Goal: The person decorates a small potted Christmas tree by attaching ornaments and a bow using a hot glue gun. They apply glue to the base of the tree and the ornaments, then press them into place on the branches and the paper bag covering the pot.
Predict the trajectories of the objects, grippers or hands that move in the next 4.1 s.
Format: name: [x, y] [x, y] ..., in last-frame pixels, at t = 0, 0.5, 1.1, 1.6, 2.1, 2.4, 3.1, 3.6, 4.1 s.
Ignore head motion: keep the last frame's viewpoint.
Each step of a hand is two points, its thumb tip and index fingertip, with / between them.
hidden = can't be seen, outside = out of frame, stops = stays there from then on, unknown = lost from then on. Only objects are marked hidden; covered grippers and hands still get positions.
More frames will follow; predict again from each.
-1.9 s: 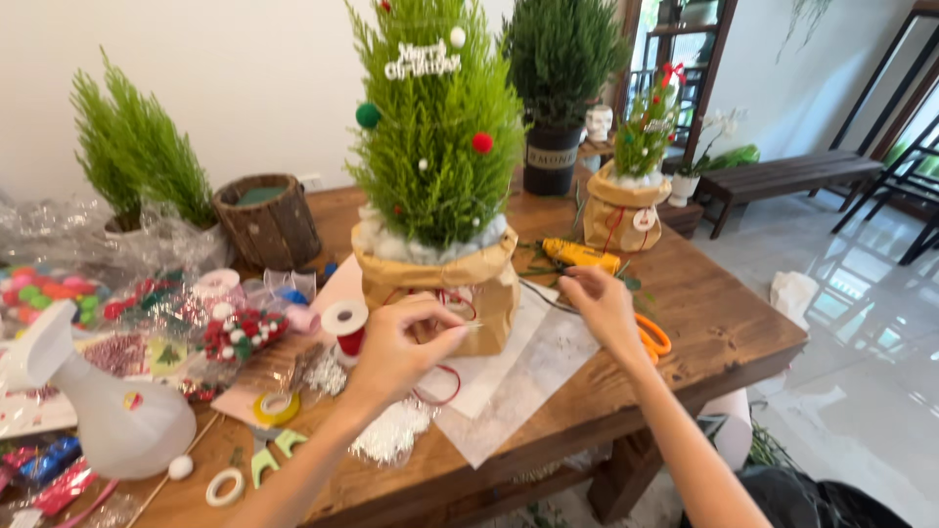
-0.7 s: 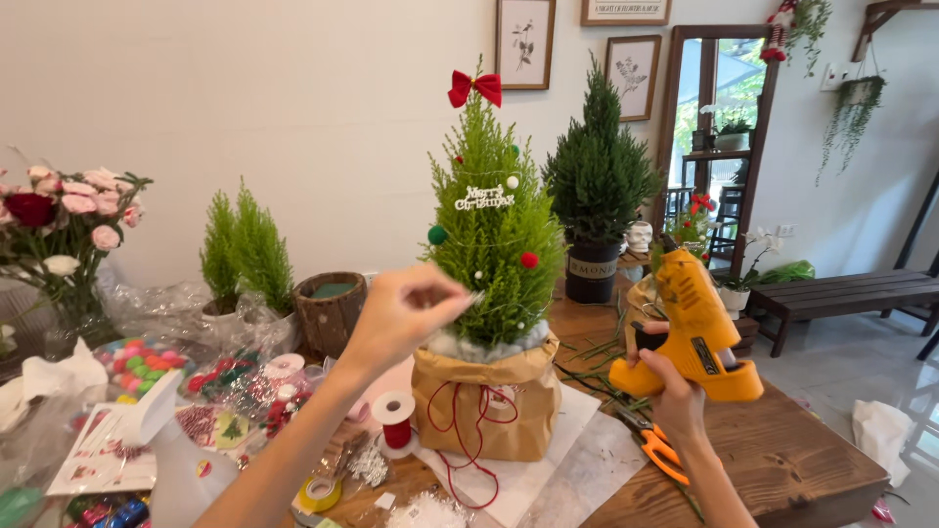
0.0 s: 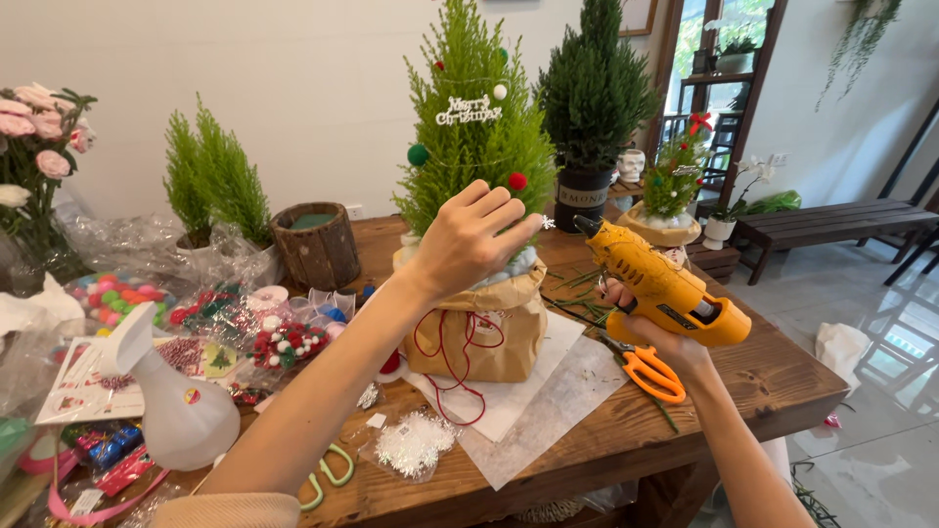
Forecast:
yellow hot glue gun: [657, 285] [635, 291] [633, 291] [656, 292] [708, 304] [703, 304] stops
small white snowflake ornament: [546, 223] [536, 232] [534, 227] [501, 156] [493, 35] hidden hidden hidden hidden
left hand: [538, 217]/[525, 226] [527, 233]/[522, 233] [523, 224]/[516, 229] [489, 161]/[492, 163] [492, 36]/[487, 36] [487, 64]/[489, 60] [465, 70]/[464, 65] [472, 70]/[466, 65] [493, 61]/[474, 55]
right hand: [608, 317]/[614, 307] [595, 324]/[598, 317] [601, 323]/[602, 317] [621, 318]/[618, 304] [655, 327]/[667, 311] [652, 330]/[665, 314] stops

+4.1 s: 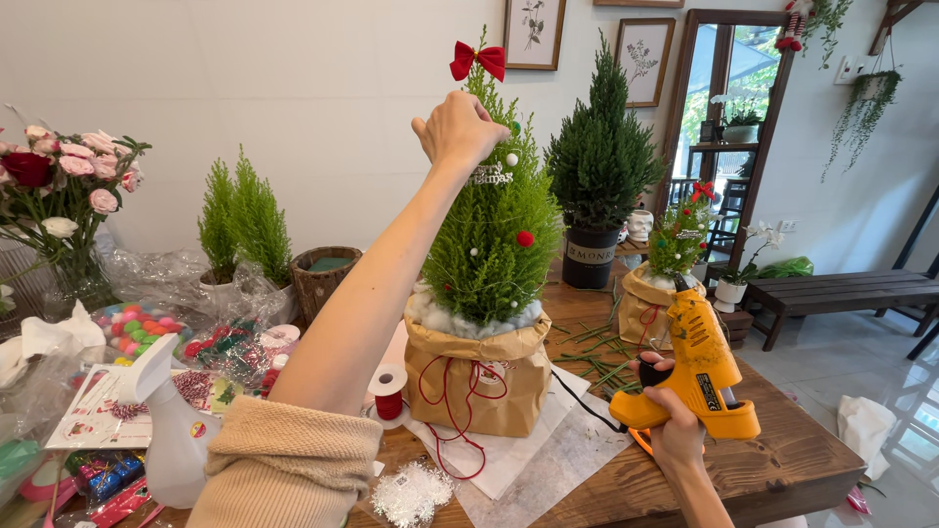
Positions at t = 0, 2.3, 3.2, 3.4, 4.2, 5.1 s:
yellow hot glue gun: [700, 367] [706, 385] [468, 488] [444, 502] [441, 508] [446, 499]
right hand: [648, 390]/[660, 376] [653, 405]/[660, 384] [495, 523]/[494, 511] outside/[457, 526] outside outside/[451, 523]

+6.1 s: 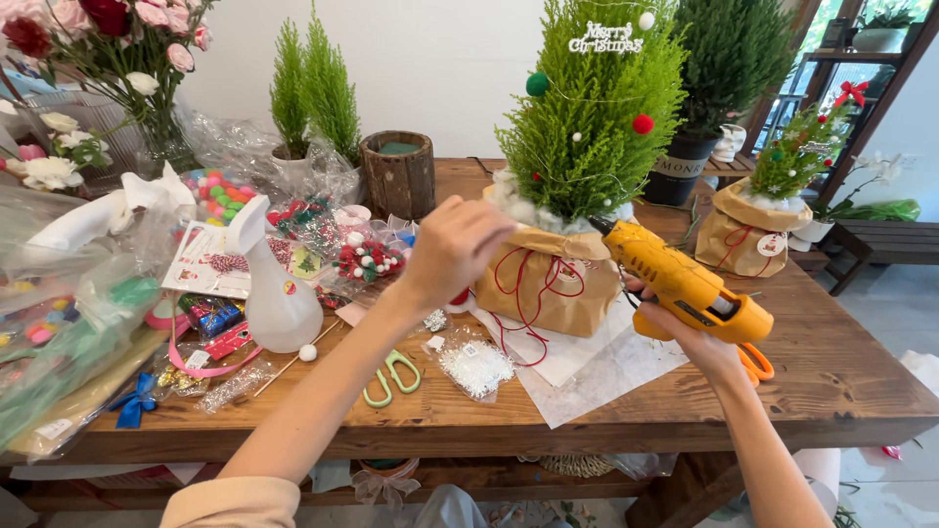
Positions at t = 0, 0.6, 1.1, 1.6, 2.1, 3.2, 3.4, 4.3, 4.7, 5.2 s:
yellow hot glue gun: [678, 282] [664, 298] [662, 299] [660, 302] [743, 314] [723, 319] [725, 319] [712, 318] [689, 330] [693, 329]
small white snowflake ornament: [515, 227] [560, 247] [560, 249] [550, 213] [462, 7] [557, 32] stops
left hand: [512, 226]/[514, 230] [542, 245]/[547, 251] [542, 246]/[551, 252] [533, 212]/[540, 217] [460, 17]/[457, 12] [551, 31]/[548, 31] [553, 30]/[548, 32] [470, 32]/[473, 14] [501, 181]/[555, 142] [372, 295]/[392, 304]
right hand: [621, 309]/[631, 301] [622, 320]/[627, 320] [623, 323]/[628, 323] [633, 331]/[627, 315] [696, 333]/[691, 317] [679, 340]/[676, 323] [683, 339]/[680, 323] [672, 341]/[668, 324] [657, 355]/[653, 340] [661, 353]/[657, 339]

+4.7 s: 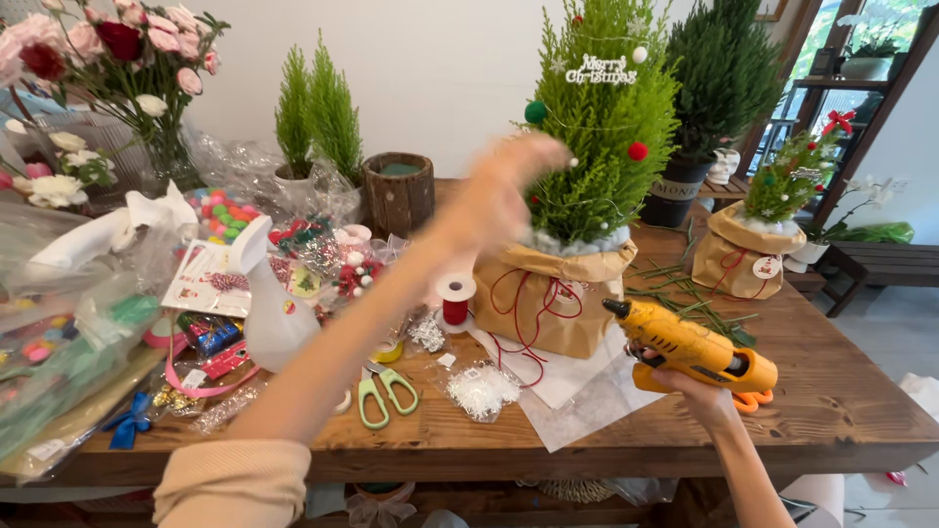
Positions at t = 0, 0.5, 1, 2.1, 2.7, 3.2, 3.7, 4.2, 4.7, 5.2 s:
yellow hot glue gun: [685, 346] [689, 345] [621, 354] [510, 395] stops
small white snowflake ornament: hidden hidden hidden hidden hidden hidden [438, 362] [429, 342] [370, 231] [256, 27]
left hand: [503, 201]/[554, 165] [376, 310]/[395, 318] [416, 317]/[419, 319] [443, 388]/[451, 378] [431, 372]/[436, 369] [441, 379]/[448, 369] [437, 371]/[437, 362] [425, 352]/[430, 335] [367, 235]/[361, 226] [265, 41]/[254, 32]
right hand: [654, 371]/[650, 356] [658, 369]/[654, 355] [600, 394]/[599, 358] [527, 441]/[507, 414] [525, 443]/[505, 414] [527, 443]/[509, 415] [529, 442]/[510, 415] [530, 441]/[511, 414] [532, 430]/[513, 412] [539, 420]/[522, 415]

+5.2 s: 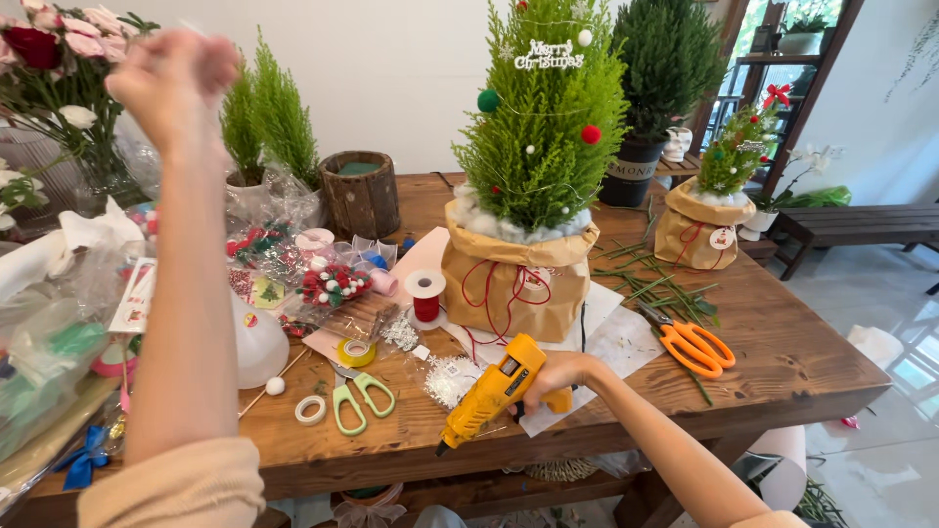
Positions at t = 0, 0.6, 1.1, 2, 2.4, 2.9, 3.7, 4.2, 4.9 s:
yellow hot glue gun: [496, 390] [543, 345] [611, 294] [599, 301] [609, 304] [720, 313] [705, 334] stops
small white snowflake ornament: [192, 29] [374, 181] [494, 280] [499, 282] [499, 246] [544, 129] [559, 120] stops
left hand: [203, 45]/[191, 35] [436, 262]/[436, 256] [481, 276]/[487, 283] [487, 275]/[495, 285] [496, 247]/[497, 251] [545, 137]/[542, 129] [559, 118]/[554, 122] [561, 115]/[556, 120] [564, 118]/[548, 127]
right hand: [526, 413]/[508, 410] [552, 386]/[540, 358] [577, 330]/[584, 320] [566, 336]/[573, 324] [589, 334]/[588, 326] [675, 335]/[681, 319] [675, 341]/[677, 329] stops

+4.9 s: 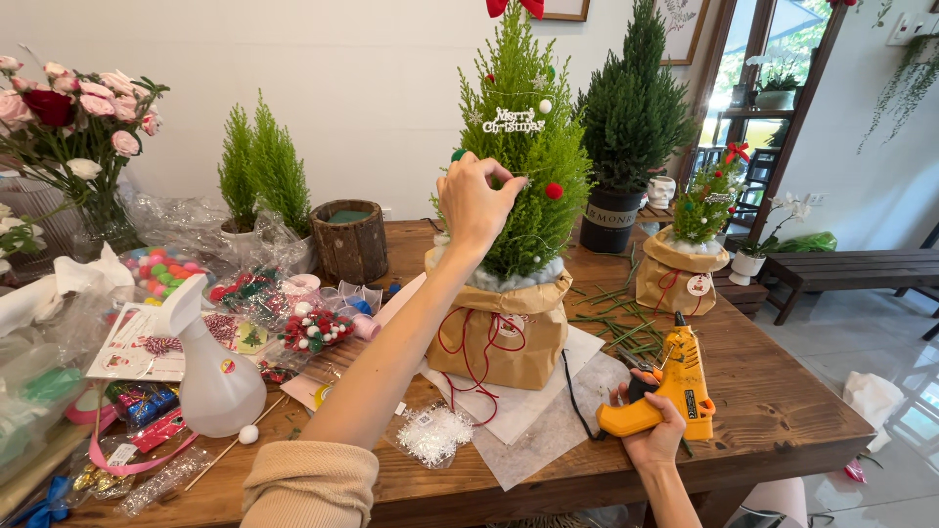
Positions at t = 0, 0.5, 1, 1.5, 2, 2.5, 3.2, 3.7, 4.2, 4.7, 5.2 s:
yellow hot glue gun: [676, 389] [682, 390] [631, 368] [607, 377] [542, 395] [466, 435] [474, 430] [547, 353] [591, 352] [602, 342] [601, 346]
small white snowflake ornament: hidden hidden hidden hidden hidden hidden [413, 412] [422, 358] [525, 359] [535, 349] [537, 351]
left hand: [526, 178]/[511, 186] [402, 156]/[402, 155] [452, 268]/[441, 249] [418, 306]/[426, 310] [366, 382]/[373, 373] [401, 418]/[409, 409] [409, 417]/[410, 415] [423, 365]/[419, 361] [523, 368]/[523, 364] [539, 358]/[535, 341] [538, 354]/[541, 344]
right hand: [647, 394]/[649, 381] [651, 401]/[653, 387] [602, 405]/[597, 387] [577, 419]/[577, 398] [542, 443]/[533, 413] [482, 483]/[465, 454] [485, 480]/[470, 446] [541, 403]/[527, 371] [574, 400]/[558, 342] [583, 394]/[576, 364] [585, 395]/[576, 363]

